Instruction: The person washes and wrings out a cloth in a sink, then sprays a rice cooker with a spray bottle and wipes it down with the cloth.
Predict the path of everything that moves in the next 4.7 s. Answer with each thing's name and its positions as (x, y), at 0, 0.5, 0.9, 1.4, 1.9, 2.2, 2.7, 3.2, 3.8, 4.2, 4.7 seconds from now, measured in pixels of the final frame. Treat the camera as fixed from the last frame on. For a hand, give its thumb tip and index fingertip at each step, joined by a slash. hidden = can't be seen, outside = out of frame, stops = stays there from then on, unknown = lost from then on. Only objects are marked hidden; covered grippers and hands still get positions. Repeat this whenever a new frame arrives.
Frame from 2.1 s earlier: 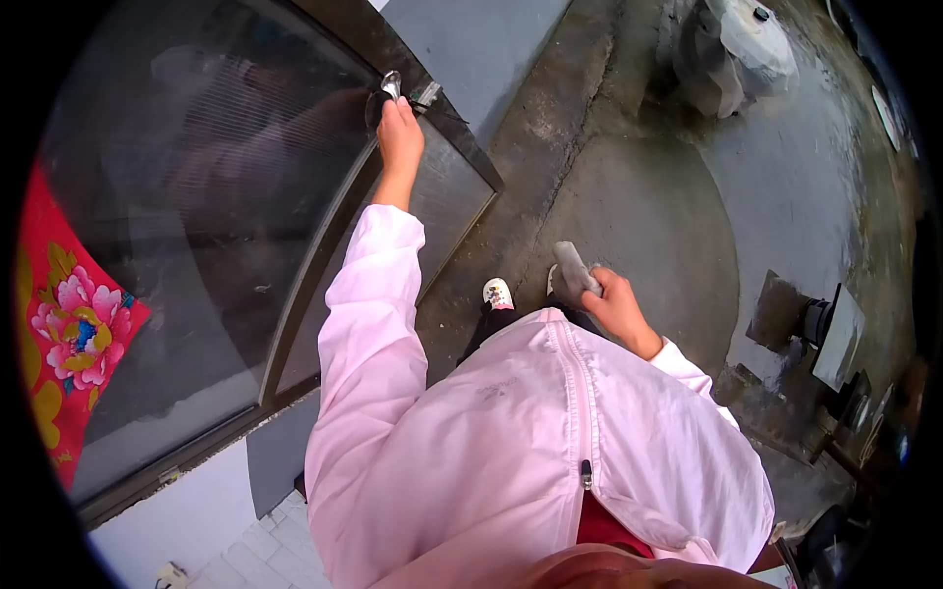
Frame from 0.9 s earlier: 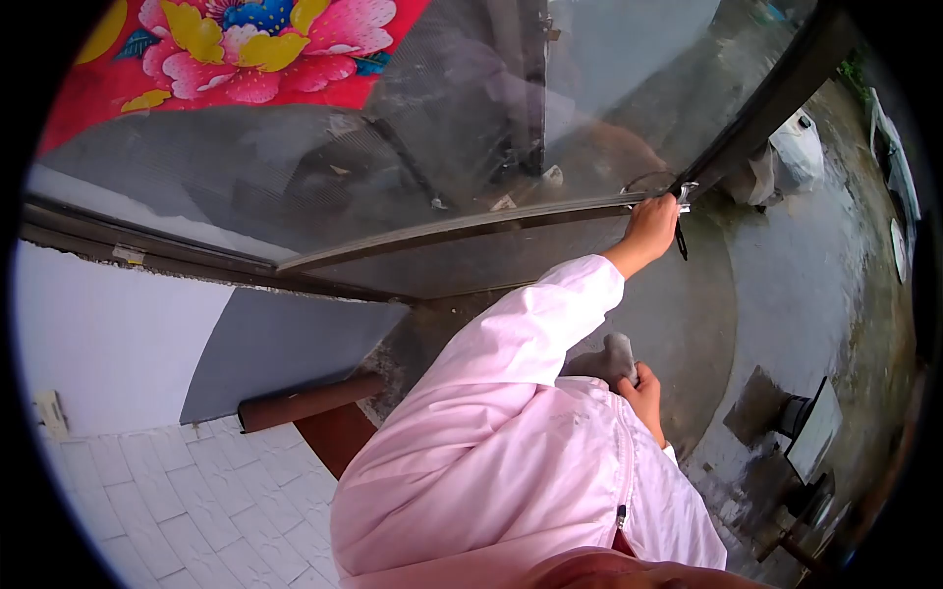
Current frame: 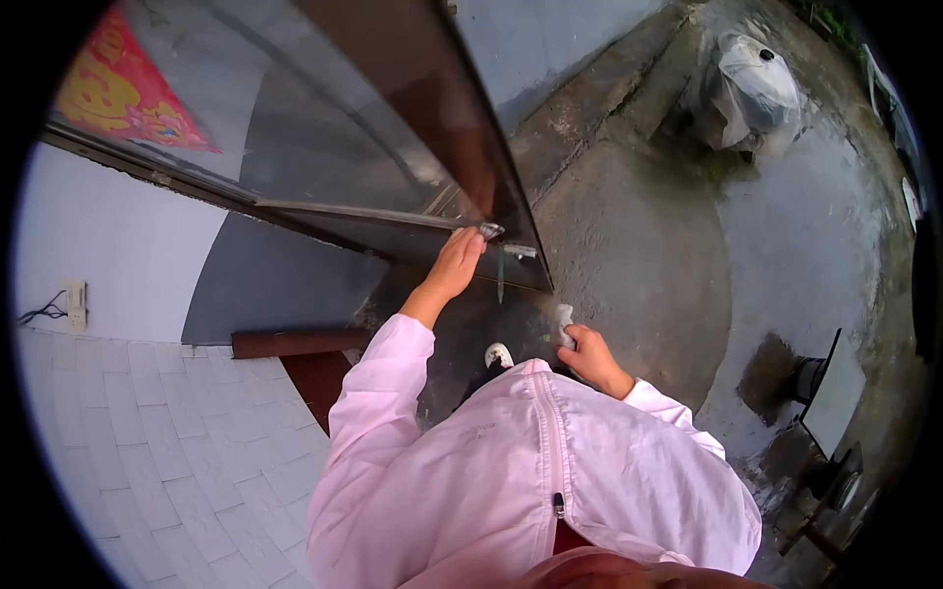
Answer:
grey cloth: (564, 324) (525, 395) (520, 461) (514, 468) (519, 467) (521, 464) (523, 461) (522, 452) (550, 299) (486, 230) (396, 159)
metal-framed glass door: (368, 199) (324, 249) (336, 266) (325, 275) (319, 296) (318, 303) (319, 306) (301, 333) (292, 326) (288, 319) (284, 279)
left hand: (474, 243)/(473, 251) (429, 346)/(438, 342) (408, 389)/(417, 379) (398, 402)/(406, 391) (389, 407)/(398, 400) (387, 408)/(394, 402) (375, 405)/(381, 390) (376, 432)/(370, 426) (309, 424)/(334, 436) (310, 463)/(329, 454) (397, 473)/(413, 468)
right hand: (561, 347)/(567, 338) (528, 419)/(532, 408) (518, 484)/(524, 474) (515, 492)/(519, 482) (519, 491)/(520, 480) (522, 489)/(523, 477) (524, 485)/(525, 474) (521, 475)/(525, 462) (553, 325)/(556, 314) (493, 246)/(497, 239) (408, 157)/(407, 155)

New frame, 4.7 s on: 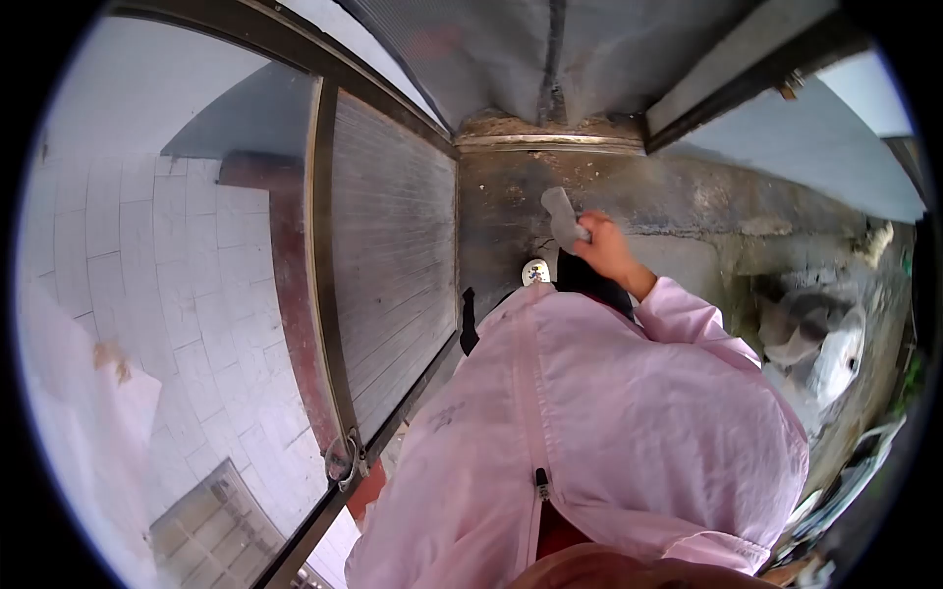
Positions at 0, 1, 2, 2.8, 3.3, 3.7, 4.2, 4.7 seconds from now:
grey cloth: (563, 219) outside outside outside hidden hidden hidden hidden
grey mesh curtain panel: (471, 59) hidden outside hidden hidden outside stops
grey mesh curtain panel: (634, 52) hidden hidden outside stops
left hand: (342, 453)/(356, 450) outside outside outside unknown
right hand: (576, 244)/(578, 230) outside unknown

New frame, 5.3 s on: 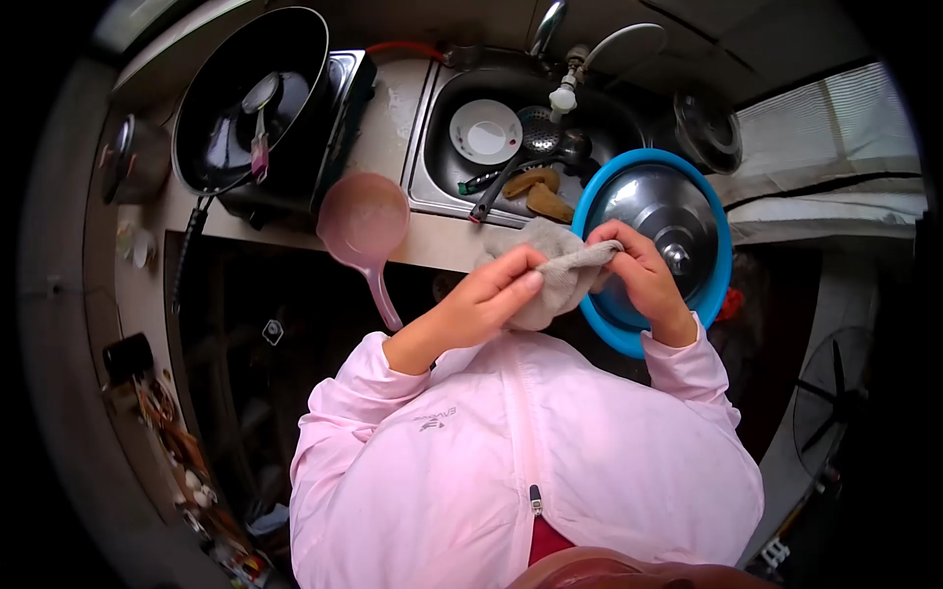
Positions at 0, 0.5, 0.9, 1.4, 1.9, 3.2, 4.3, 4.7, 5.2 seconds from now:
grey cloth: (554, 271) (526, 229) (534, 169) (538, 186) (535, 140) (505, 143) (549, 151) (536, 138) (560, 148)
white plastic tap handle: (563, 100) (563, 100) (565, 99) (556, 100) (542, 99) (554, 101) stops
left hand: (539, 285)/(551, 285) (508, 209)/(534, 214) (528, 167)/(530, 156) (533, 158)/(537, 154) (542, 126)/(542, 128) (512, 112)/(508, 118) (546, 115)/(563, 130) (518, 128)/(530, 136) (544, 118)/(556, 130)
right hand: (606, 259)/(590, 252) (580, 180)/(550, 178) (550, 105)/(573, 96) (553, 116)/(562, 98) (559, 116)/(550, 86) (532, 126)/(531, 129) (553, 129)/(556, 132) (519, 124)/(529, 124) (559, 121)/(555, 126)

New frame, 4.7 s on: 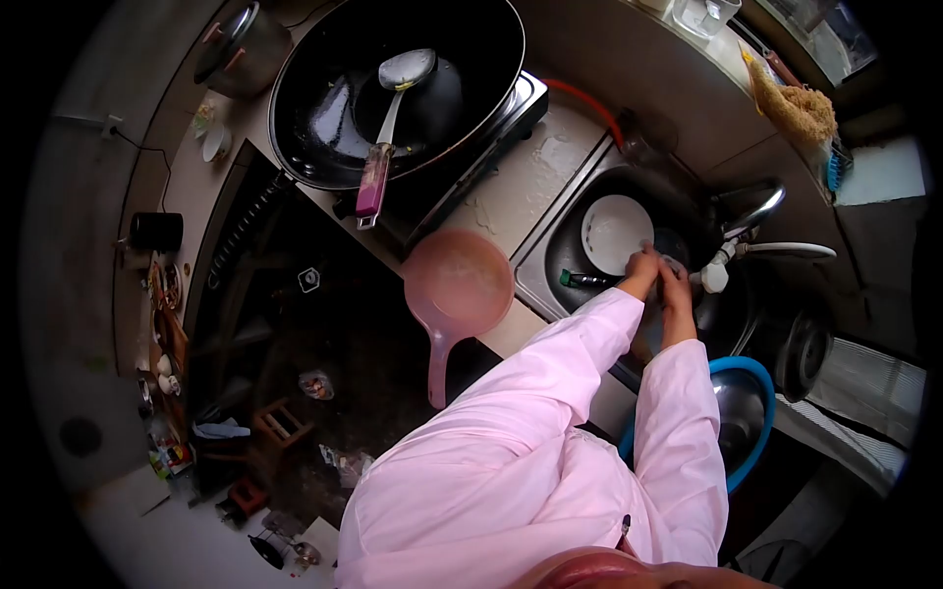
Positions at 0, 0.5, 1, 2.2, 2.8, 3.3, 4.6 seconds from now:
grey cloth: (663, 269) (679, 296) hidden (678, 280) (696, 283) hidden (673, 320)
left hand: (651, 244)/(656, 257) (684, 263)/(687, 277) (696, 278)/(688, 274) (679, 320)/(692, 306) (689, 305)/(684, 301) (701, 299)/(693, 291) (695, 305)/(692, 306)
right hand: (660, 257)/(667, 256) (693, 267)/(686, 268) (687, 258)/(681, 258) (695, 255)/(676, 256) (702, 262)/(691, 256) (703, 250)/(693, 248) (685, 255)/(675, 254)

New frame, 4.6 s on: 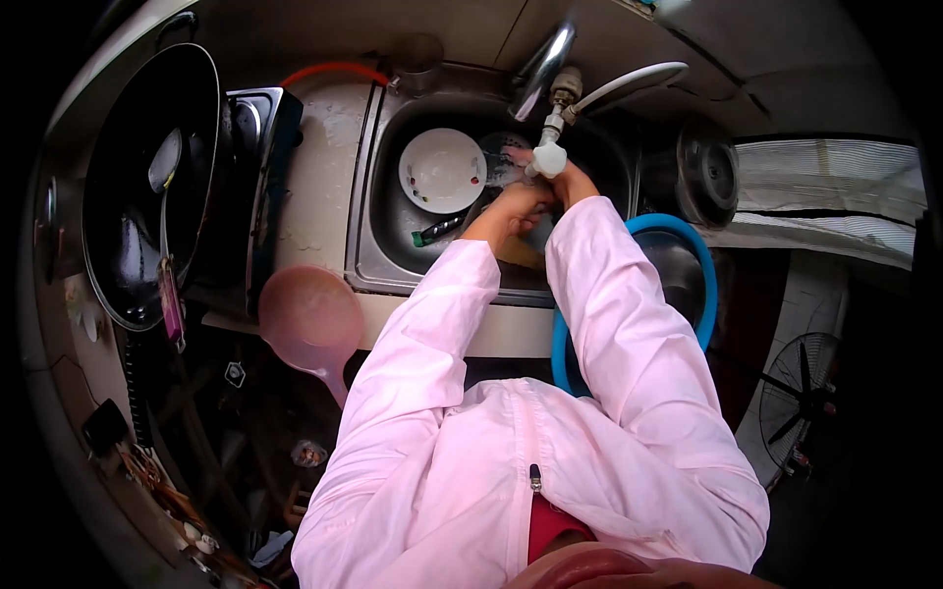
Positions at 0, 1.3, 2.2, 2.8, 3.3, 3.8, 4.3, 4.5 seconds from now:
grey cloth: (539, 221) (430, 252) (492, 257) (500, 364) (467, 482) (357, 514) (441, 488) (475, 481)
round steel lid: (678, 287) (678, 287) (678, 287) (678, 287) (678, 287) (678, 287) (637, 321) (643, 327)
left hand: (552, 195)/(550, 197) (447, 293)/(451, 288) (524, 275)/(515, 265) (483, 405)/(476, 334) (431, 491)/(426, 466) (303, 520)/(316, 497) (425, 467)/(424, 461) (471, 458)/(465, 450)
right hand: (517, 151)/(507, 156) (518, 180)/(551, 140) (494, 229)/(486, 224) (530, 381)/(524, 336) (515, 473)/(512, 451) (478, 450)/(473, 428) (661, 350)/(680, 335) (675, 351)/(690, 335)

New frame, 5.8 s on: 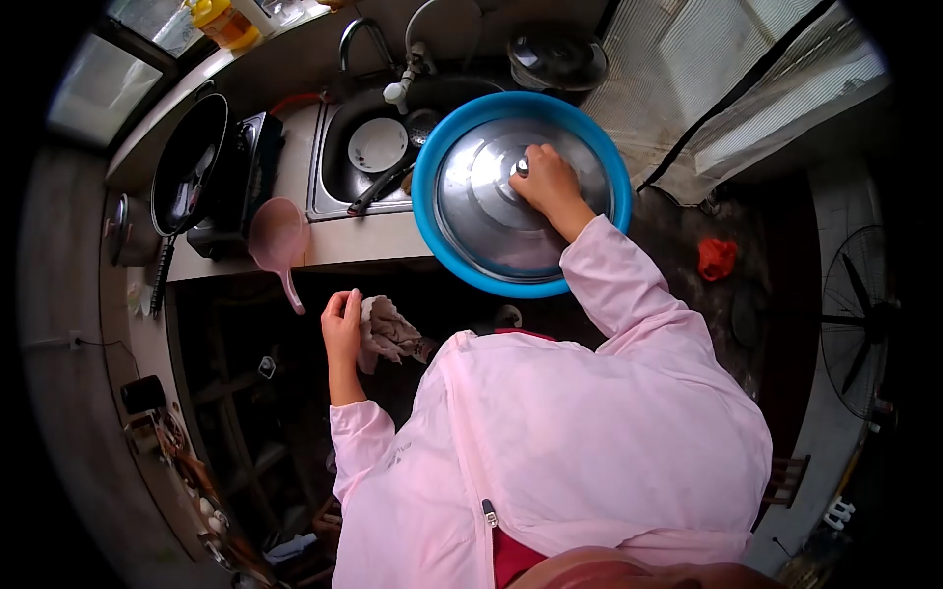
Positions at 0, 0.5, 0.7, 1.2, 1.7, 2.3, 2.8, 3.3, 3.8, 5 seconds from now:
grey cloth: (389, 331) (340, 335) (283, 347) (240, 370) (256, 399) (258, 407) (343, 480) (354, 499) (304, 475) (162, 376)
white spray bottle: (251, 15) (251, 15) (251, 15) (251, 15) (265, 5) outside (175, 340) (217, 393) (200, 363) (162, 301)
left hand: (355, 290)/(359, 297) (308, 296)/(316, 300) (251, 305)/(263, 309) (208, 348)/(218, 351) (224, 387)/(234, 389) (228, 389)/(239, 392) (329, 482)/(339, 488) (334, 493)/(349, 498) (289, 475)/(301, 479) (148, 354)/(154, 359)
right hand: (517, 174)/(530, 158) (480, 170)/(497, 130) (403, 159)/(418, 124) (239, 61)/(248, 53) outside outside (145, 370)/(135, 337) (197, 419)/(189, 409) (178, 383)/(169, 373) (138, 313)/(135, 303)

